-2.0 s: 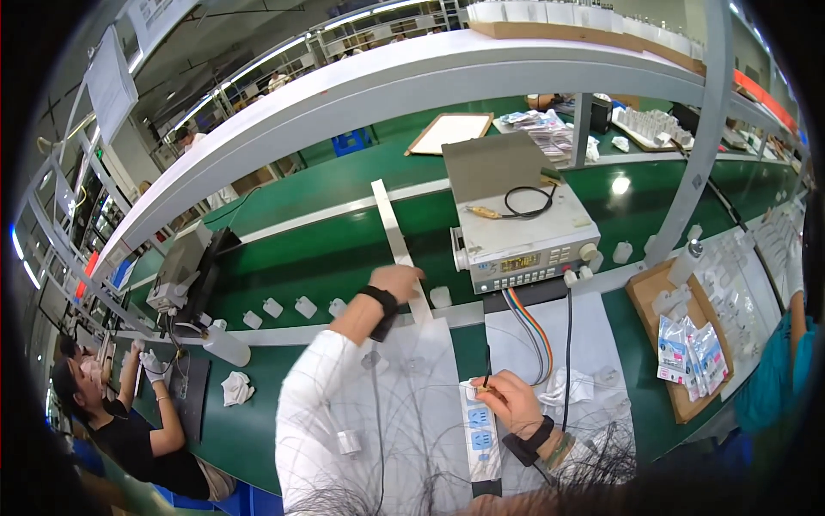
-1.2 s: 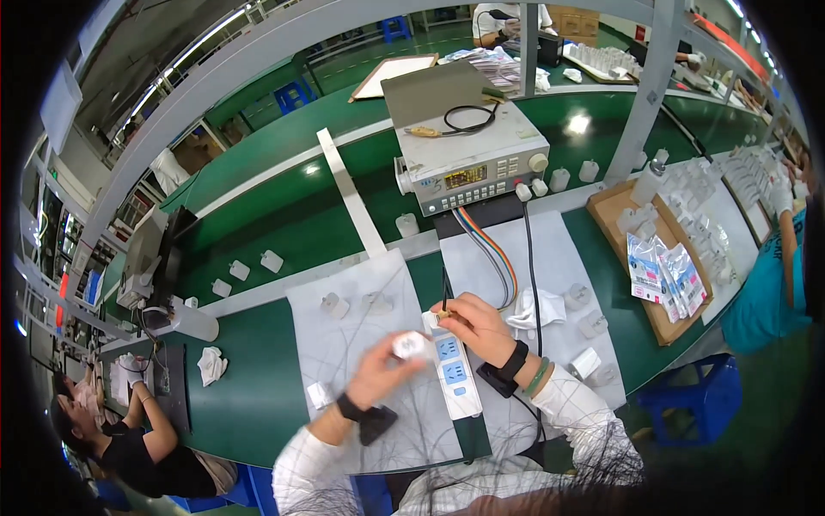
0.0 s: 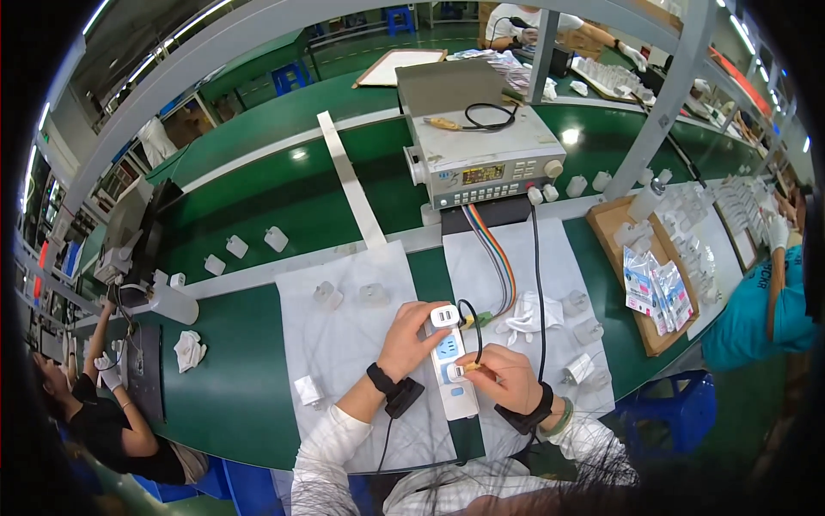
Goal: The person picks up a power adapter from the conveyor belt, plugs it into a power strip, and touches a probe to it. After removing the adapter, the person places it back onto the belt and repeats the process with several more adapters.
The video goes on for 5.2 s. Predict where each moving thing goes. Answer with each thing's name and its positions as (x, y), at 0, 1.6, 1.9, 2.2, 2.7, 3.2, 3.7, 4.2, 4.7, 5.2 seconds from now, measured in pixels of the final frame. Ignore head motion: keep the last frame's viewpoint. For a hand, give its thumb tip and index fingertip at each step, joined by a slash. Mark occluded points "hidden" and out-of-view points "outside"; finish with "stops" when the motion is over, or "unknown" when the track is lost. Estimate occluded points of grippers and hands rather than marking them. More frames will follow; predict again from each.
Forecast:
black test probe cable with yellow plug: (470, 366) (464, 369) (464, 368) (463, 366) (505, 363) (471, 370) (467, 367) (466, 368) (466, 369) (477, 365)
white USB power adapter: (443, 316) (431, 215) (431, 215) (431, 215) (431, 215) hidden hidden hidden hidden hidden
white USB power adapter: (276, 239) (432, 302) (444, 315) stops
left hand: (444, 333)/(443, 305) (430, 317)/(423, 290) (441, 328)/(437, 302) (448, 366)/(444, 339) (460, 383)/(461, 360) stops
right hand: (468, 377)/(462, 365) (461, 380)/(456, 364) (459, 378)/(454, 362) (461, 378)/(454, 362) (487, 369)/(485, 358) (469, 373)/(467, 363) (461, 377)/(457, 361) (460, 380)/(456, 360) (460, 378)/(456, 360) (469, 376)/(464, 360)

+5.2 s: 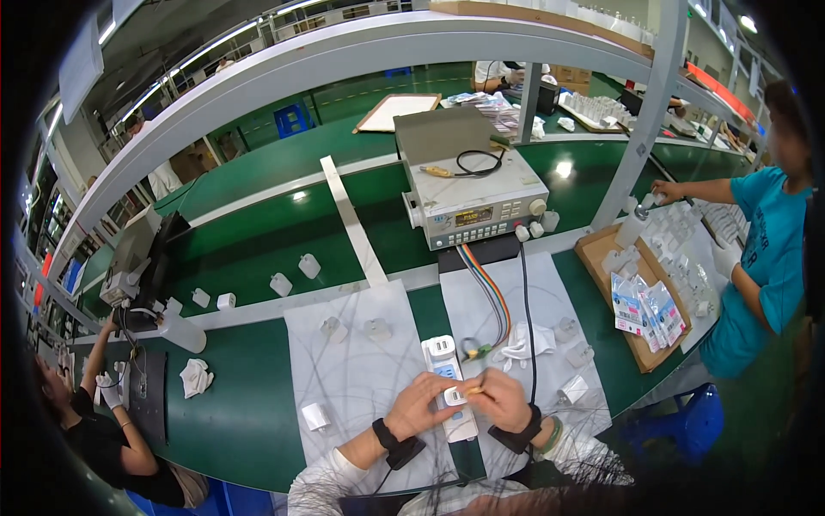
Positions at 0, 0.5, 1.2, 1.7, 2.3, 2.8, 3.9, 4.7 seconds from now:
black test probe cable with yellow plug: (473, 390) (446, 339) (443, 347) (440, 345) (438, 338) (439, 341) (457, 397) (457, 397)
white USB power adapter: (455, 395) (453, 393) (418, 249) (418, 249) (418, 249) (418, 249) hidden hidden
white USB power adapter: (441, 346) (441, 346) (441, 346) (441, 346) (441, 346) (441, 346) (401, 245) (420, 248)
white USB power adapter: (309, 266) (309, 266) (329, 258) (338, 255) (451, 393) stops
white USB power adapter: (281, 284) (281, 284) (281, 284) (281, 284) (281, 284) (281, 284) (281, 284) (339, 257)
left hand: (456, 410)/(459, 386) (452, 407)/(454, 382) (374, 262)/(382, 248) (330, 260)/(332, 250) (453, 405)/(449, 380) (427, 373)/(418, 342) (391, 252)/(397, 236) (336, 270)/(337, 255)
right hand: (466, 400)/(461, 385) (443, 347)/(439, 336) (442, 356)/(438, 344) (440, 353)/(438, 341) (440, 347)/(437, 334) (440, 348)/(438, 336) (454, 407)/(448, 392) (455, 408)/(450, 393)

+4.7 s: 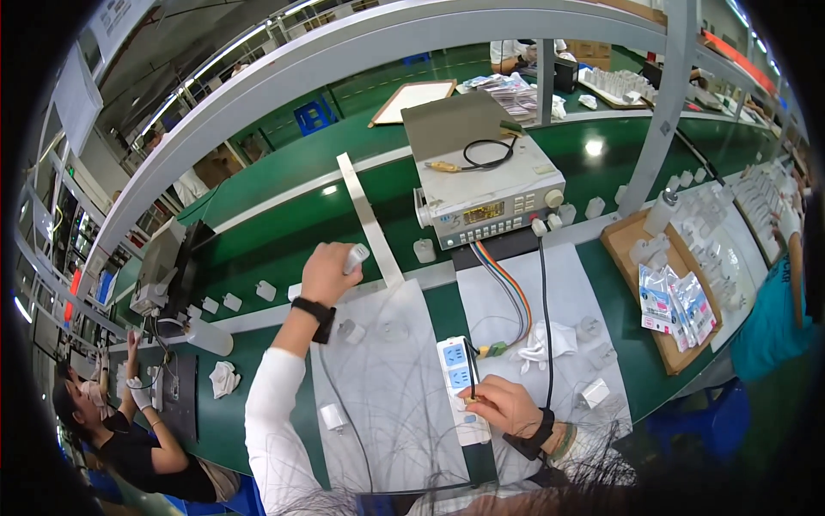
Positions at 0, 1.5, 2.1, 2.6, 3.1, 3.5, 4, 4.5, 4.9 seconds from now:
black test probe cable with yellow plug: (470, 400) (461, 341) (460, 348) stops
white USB power adapter: (460, 402) (465, 399) (415, 255) (430, 255) (430, 255) (430, 255) hidden hidden hidden
white USB power adapter: (355, 258) (446, 351) stops
white USB power adapter: (294, 293) (294, 293) (294, 293) (326, 274) (432, 369) (447, 398) (426, 389) (461, 394) (463, 403)
left hand: (352, 271)/(353, 256) (467, 409)/(474, 384) (413, 264)/(416, 248) (329, 288)/(331, 274) (432, 385)/(431, 358) (448, 404)/(446, 367) (420, 394)/(426, 364) (466, 407)/(458, 378) (457, 389)/(453, 362)
right hand: (469, 411)/(464, 396) (459, 349)/(455, 338) stops

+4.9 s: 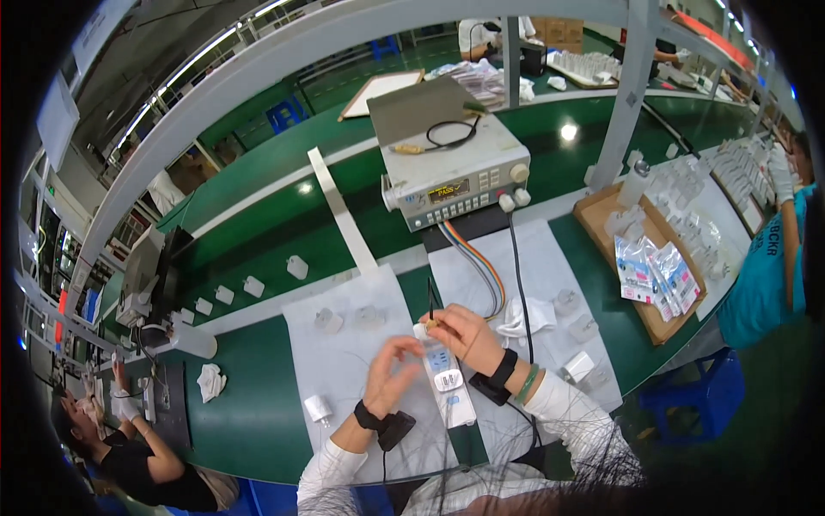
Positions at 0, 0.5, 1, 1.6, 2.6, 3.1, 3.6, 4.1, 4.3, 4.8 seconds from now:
black test probe cable with yellow plug: (432, 324) (461, 340) (458, 376) (455, 384) (450, 379) (461, 375) (438, 320) (434, 327) stops
white USB power adapter: (423, 332) (432, 325) (397, 296) (396, 234) (396, 234) (396, 234) hidden hidden hidden hidden
white USB power adapter: (447, 381) (447, 381) (447, 381) (447, 381) (447, 381) (441, 380) (430, 381) (368, 235) (385, 232) (385, 232)
white USB power adapter: (297, 267) (297, 267) (297, 267) hidden (431, 329) (420, 330) stops
white USB power adapter: (254, 286) (254, 286) (254, 286) (254, 286) (254, 286) (254, 286) (254, 286) (254, 286) (254, 286) (285, 254)
left hand: (438, 370)/(432, 343) (439, 341)/(435, 319) (414, 315)/(406, 288) (350, 245)/(353, 231) (431, 343)/(430, 316) (452, 392)/(451, 359) (452, 392)/(456, 365) (381, 241)/(384, 227) (366, 241)/(373, 229) (290, 265)/(290, 253)
right hand: (432, 331)/(430, 316) (458, 350)/(452, 340) (453, 384)/(448, 368) (453, 396)/(446, 379) (449, 390)/(444, 373) (455, 379)/(449, 365) (437, 328)/(432, 316) (435, 334)/(430, 320) stops

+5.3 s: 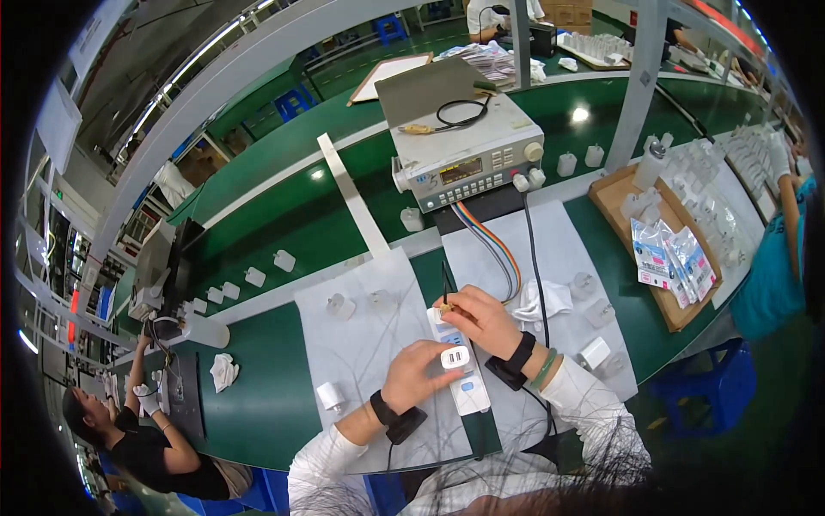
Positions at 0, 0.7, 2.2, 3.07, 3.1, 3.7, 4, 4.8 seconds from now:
black test probe cable with yellow plug: (446, 307) (477, 308) (465, 375) (471, 365) (473, 364) (460, 301) (456, 307) (454, 313)
white USB power adapter: (436, 315) (444, 315) (387, 219) (387, 219) (387, 219) (387, 219) hidden hidden
white USB power adapter: (454, 357) (452, 372) (452, 372) (452, 372) (452, 372) (461, 368) (404, 326) (400, 213)
white USB power adapter: (284, 261) (284, 261) hidden (445, 316) stops
white USB power adapter: (255, 276) (255, 276) (255, 276) (255, 276) (255, 276) (255, 276) (255, 276) (344, 309)
left hand: (461, 374)/(458, 348) (450, 332)/(445, 304) (300, 254)/(298, 253) (452, 329)/(445, 300) (452, 327)/(443, 298) (477, 379)/(482, 347) (436, 349)/(431, 314) (315, 252)/(313, 251)
right hand: (449, 316)/(446, 301) (466, 321)/(462, 308) (464, 388)/(455, 368) (469, 376)/(462, 360) (469, 375)/(463, 360) (461, 312)/(453, 300) (455, 315)/(451, 301) (450, 322)/(445, 309)

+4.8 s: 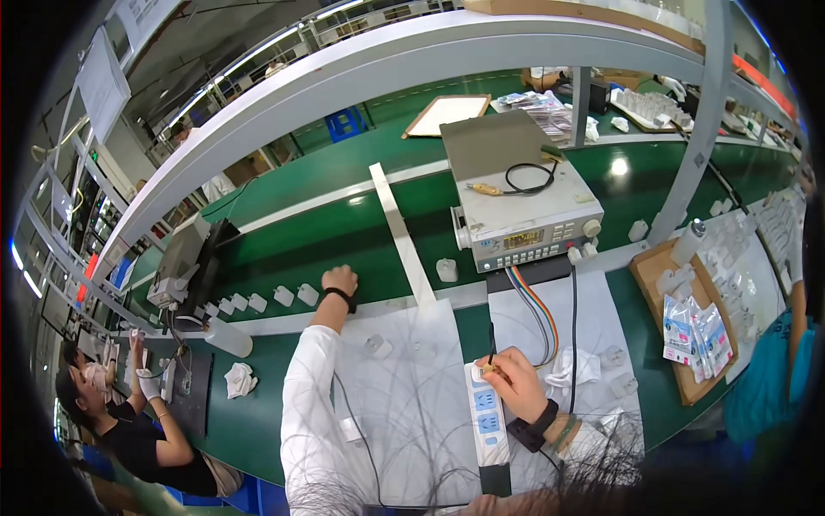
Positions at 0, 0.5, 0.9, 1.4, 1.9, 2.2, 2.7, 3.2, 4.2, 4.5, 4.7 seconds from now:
black test probe cable with yellow plug: (489, 368) (490, 360) (485, 360) (487, 362) (505, 414) (503, 417) (501, 424) (498, 419) (514, 411) (493, 360) (485, 363)
white USB power adapter: (478, 373) (478, 373) (478, 373) (480, 374) (483, 370) (449, 305) (462, 281) stops
white USB power adapter: (410, 362) (453, 384) (492, 419) stops
white USB power adapter: (308, 294) (308, 294) (308, 294) (308, 294) (308, 294) (308, 294) (308, 294) (381, 281) (479, 373) stops
left hand: (352, 280)/(350, 279) (450, 397)/(448, 369) (488, 426)/(489, 404) (479, 385)/(474, 359) (485, 382)/(483, 358) (458, 314)/(456, 280) (402, 265)/(402, 265) (378, 291)/(376, 266) (489, 428)/(495, 404) stops
right hand: (484, 376)/(480, 362) (491, 371)/(486, 359) (484, 371)/(484, 355) (486, 371)/(486, 358) (503, 422)/(499, 412) (500, 426)/(496, 412) (495, 433)/(490, 417) (494, 428)/(490, 412) (501, 421)/(500, 408) (491, 371)/(491, 361) (486, 373)/(485, 360)

